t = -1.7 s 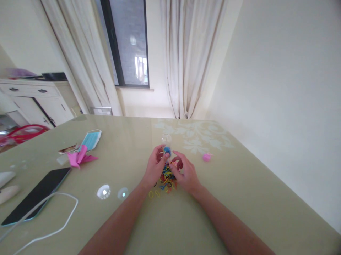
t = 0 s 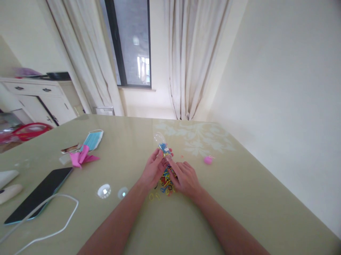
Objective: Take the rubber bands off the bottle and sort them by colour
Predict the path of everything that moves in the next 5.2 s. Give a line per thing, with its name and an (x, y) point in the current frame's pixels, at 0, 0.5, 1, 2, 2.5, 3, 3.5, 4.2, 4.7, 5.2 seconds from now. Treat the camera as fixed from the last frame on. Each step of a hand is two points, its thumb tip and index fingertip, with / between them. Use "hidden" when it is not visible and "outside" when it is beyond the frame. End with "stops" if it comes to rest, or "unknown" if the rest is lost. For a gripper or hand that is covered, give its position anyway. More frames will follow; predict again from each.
small clear plastic bottle: (161, 144) (168, 147) (162, 144) (164, 145) (169, 149) (161, 144) (153, 144) (205, 151) (223, 149) (225, 146)
pile of colourful rubber bands: (166, 181) (166, 181) (166, 181) (166, 181) (166, 181) (166, 181) (166, 181) (166, 181) (173, 170) (164, 166)
left hand: (164, 151)/(166, 147) (169, 155)/(172, 150) (165, 151)/(165, 146) (167, 153)/(165, 143) (170, 155)/(168, 146) (164, 151)/(161, 144) (156, 146)/(145, 139) (176, 167)/(170, 148) (177, 172)/(177, 166) (164, 157)/(163, 150)
right hand: (170, 171)/(166, 156) (171, 172)/(168, 156) (172, 170)/(169, 165) (172, 170)/(170, 170) (174, 169)/(171, 163) (179, 164)/(176, 158) (188, 157)/(186, 156) (198, 151)/(202, 145) (217, 150)/(223, 147) (201, 153)/(203, 147)

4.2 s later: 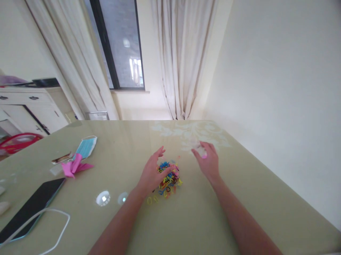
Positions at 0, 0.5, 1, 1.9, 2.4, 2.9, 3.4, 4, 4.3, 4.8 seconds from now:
small clear plastic bottle: (200, 149) (218, 146) (219, 143) stops
pile of colourful rubber bands: (168, 177) (169, 172) (159, 168) (157, 166) (156, 169) (153, 164) (154, 170) (153, 167) (151, 173) (155, 169)
left hand: (173, 169)/(165, 149) (174, 173)/(174, 167) (161, 159)/(159, 152) (157, 162)/(156, 154) (159, 176)/(157, 158) (154, 165)/(155, 154) (153, 179)/(154, 161) (152, 165)/(155, 152) (150, 177)/(152, 162) (152, 176)/(159, 160)
right hand: (194, 151)/(197, 144) (213, 148)/(218, 144) (197, 152)/(199, 146) (161, 164)/(161, 158) (157, 171)/(153, 164) (158, 161)/(154, 159) (159, 175)/(160, 163) (157, 163)/(153, 158) (158, 174)/(156, 164) (159, 174)/(153, 167)

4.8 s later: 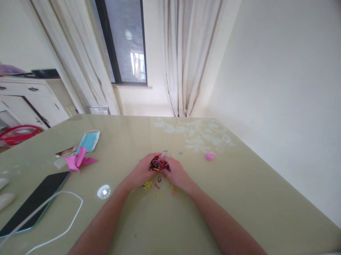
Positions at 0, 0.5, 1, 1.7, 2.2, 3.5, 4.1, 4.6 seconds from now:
left hand: (156, 172)/(163, 156) (154, 174)/(160, 159) (162, 175)/(164, 159) (154, 175)/(155, 158) (158, 177)/(160, 156) (158, 175)/(160, 159) (156, 163)/(160, 152) (154, 180)/(156, 159)
right hand: (163, 170)/(157, 163) (166, 170)/(160, 157) (167, 169)/(160, 163) (174, 157)/(178, 146) (166, 163)/(160, 156) (166, 172)/(161, 161) (166, 157)/(161, 153) (164, 179)/(164, 157)

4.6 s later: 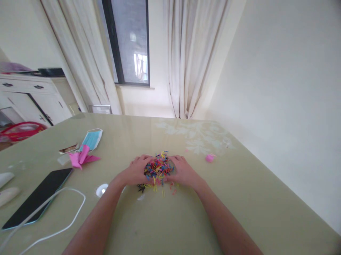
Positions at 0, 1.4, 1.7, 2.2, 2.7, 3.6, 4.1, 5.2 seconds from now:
pile of colourful rubber bands: (159, 169) (159, 167) (159, 169) (159, 170) (159, 169) (158, 172) (161, 169) (160, 160)
left hand: (154, 180)/(157, 159) (159, 158)/(162, 153) (160, 161)/(162, 154) (163, 159)/(163, 153) (161, 162)/(163, 151) (155, 167)/(159, 157) (158, 175)/(164, 162) (158, 163)/(162, 150)
right hand: (164, 179)/(165, 158) (166, 156)/(164, 153) (167, 156)/(165, 153) (169, 158)/(165, 154) (169, 158)/(165, 156) (175, 162)/(173, 160) (172, 167)/(168, 167) (165, 159)/(161, 155)

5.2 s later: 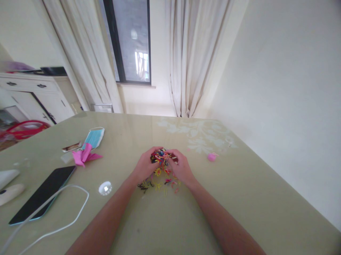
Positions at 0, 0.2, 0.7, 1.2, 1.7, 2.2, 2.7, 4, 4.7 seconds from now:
pile of colourful rubber bands: (162, 159) (162, 163) (161, 166) (164, 165) (163, 165) (163, 166) (162, 166) (165, 164) (162, 168)
left hand: (160, 162)/(163, 149) (156, 160)/(162, 148) (153, 175)/(161, 157) (161, 166)/(167, 153) (158, 165)/(163, 152) (164, 172)/(168, 156) (159, 156)/(163, 148) (161, 161)/(167, 154) (152, 179)/(159, 160)
right hand: (167, 157)/(163, 154) (171, 157)/(164, 155) (168, 170)/(165, 156) (166, 160)/(161, 158) (169, 164)/(165, 156) (167, 167)/(160, 161) (168, 159)/(162, 152) (167, 160)/(162, 156) (172, 180)/(168, 160)

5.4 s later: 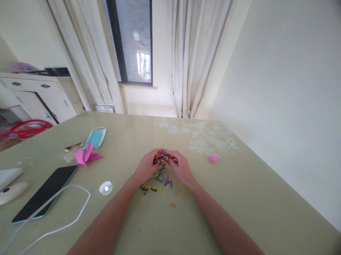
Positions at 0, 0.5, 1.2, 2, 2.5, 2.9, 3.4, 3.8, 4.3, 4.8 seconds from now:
pile of colourful rubber bands: (164, 161) (162, 165) (162, 165) (163, 166) (165, 168) (166, 164) (162, 168) (164, 166) (165, 163) (163, 167)
left hand: (160, 162)/(165, 151) (158, 160)/(163, 148) (159, 175)/(163, 157) (161, 162)/(165, 151) (163, 179)/(166, 159) (164, 167)/(169, 157) (160, 160)/(164, 154) (162, 177)/(166, 160) (161, 163)/(168, 155) (159, 160)/(166, 152)
right hand: (168, 160)/(163, 155) (169, 161)/(164, 156) (165, 170)/(163, 159) (170, 158)/(165, 156) (168, 174)/(166, 163) (167, 164)/(162, 159) (169, 163)/(166, 152) (166, 173)/(164, 161) (166, 161)/(163, 157) (165, 163)/(165, 153)

